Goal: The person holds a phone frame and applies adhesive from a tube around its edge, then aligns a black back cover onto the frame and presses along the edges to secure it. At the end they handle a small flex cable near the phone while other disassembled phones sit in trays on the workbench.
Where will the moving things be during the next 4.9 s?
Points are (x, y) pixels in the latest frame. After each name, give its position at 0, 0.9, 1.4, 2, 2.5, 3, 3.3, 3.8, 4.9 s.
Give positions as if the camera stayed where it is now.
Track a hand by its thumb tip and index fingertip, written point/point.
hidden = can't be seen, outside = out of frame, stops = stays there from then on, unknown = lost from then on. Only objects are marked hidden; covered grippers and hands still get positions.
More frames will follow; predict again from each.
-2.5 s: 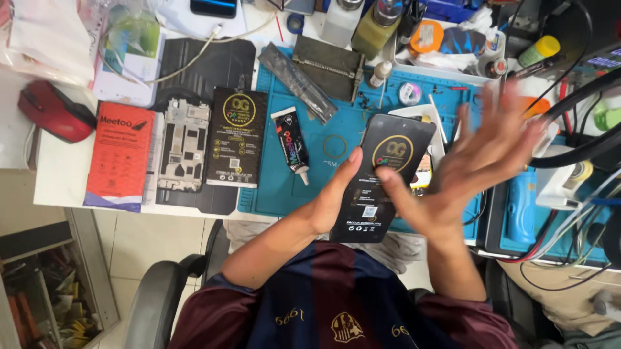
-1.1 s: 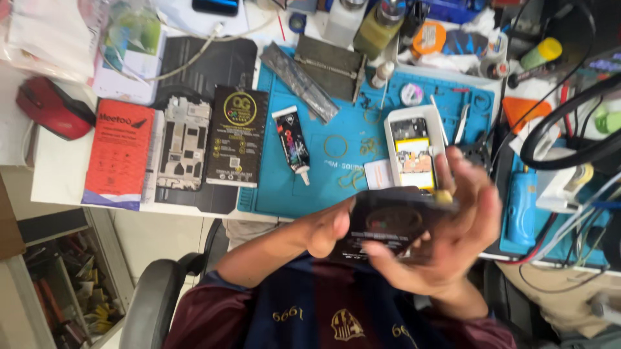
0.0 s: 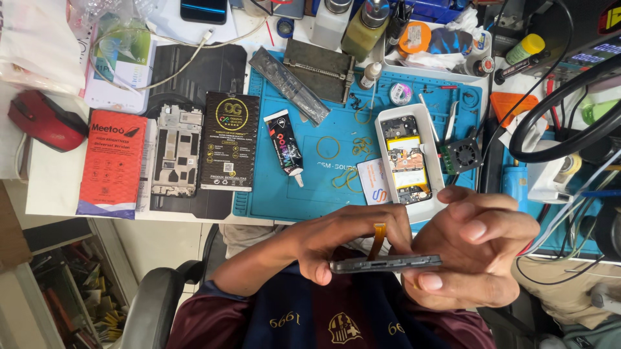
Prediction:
black phone screen and frame assembly with orange flex cable: (385, 264) (372, 273) (378, 268) (403, 261) (396, 258) (396, 251) (381, 222) (340, 154) (339, 152)
left hand: (322, 280)/(405, 256) (312, 286)/(396, 259) (319, 281)/(399, 240) (386, 286)/(385, 258) (378, 277)/(378, 257) (385, 274)/(374, 250) (376, 231)/(372, 210) (328, 126)/(331, 118) (311, 187)/(323, 106)
right hand: (397, 266)/(435, 278) (407, 289)/(410, 268) (417, 282)/(426, 267) (449, 290)/(458, 278) (436, 286)/(446, 271) (426, 277)/(434, 256) (431, 232)/(426, 215) (358, 137)/(366, 120) (347, 190)/(373, 112)

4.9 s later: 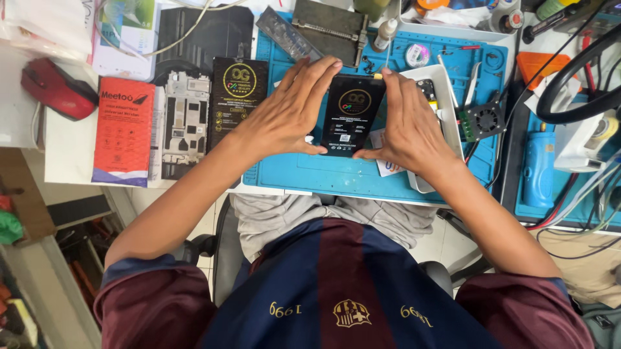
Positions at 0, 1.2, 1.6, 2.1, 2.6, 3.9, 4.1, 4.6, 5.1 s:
black phone screen and frame assembly with orange flex cable: (351, 115) (350, 129) (347, 128) (341, 138) (341, 141) (342, 141) (350, 149) (375, 184) (363, 195)
left hand: (322, 154)/(334, 63) (347, 108)/(335, 95) (342, 106)/(334, 102) (326, 131)/(329, 109) (311, 164)/(335, 102) (319, 144)/(329, 114) (272, 143)/(294, 52) (342, 217)/(351, 132) (313, 210)/(388, 202)
right hand: (359, 158)/(388, 69) (375, 107)/(382, 98) (372, 108)/(381, 99) (363, 137)/(375, 111) (352, 163)/(375, 107) (367, 140)/(375, 125) (380, 147)/(387, 132) (430, 152)/(438, 142) (407, 185)/(412, 159)

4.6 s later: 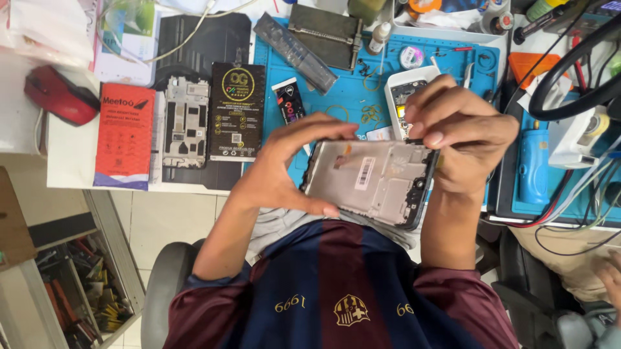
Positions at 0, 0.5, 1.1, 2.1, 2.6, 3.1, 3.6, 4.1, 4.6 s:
black phone screen and frame assembly with orange flex cable: (370, 181) (358, 192) (369, 200) (368, 213) (367, 214) (368, 214) (368, 214) (374, 215) (345, 220)
left hand: (338, 215)/(346, 132) (309, 208)/(383, 200) (307, 204)/(389, 213) (308, 209)/(390, 213) (311, 209)/(391, 212) (314, 210)/(391, 213) (314, 210)/(392, 213) (318, 213)/(398, 209) (301, 222)/(372, 198)
right hand: (421, 148)/(428, 140) (399, 180)/(404, 156) (408, 201)/(416, 176) (401, 224)/(411, 194) (403, 221)/(412, 196) (402, 220)/(411, 197) (401, 220)/(411, 198) (412, 224)/(421, 203) (388, 224)/(394, 205)

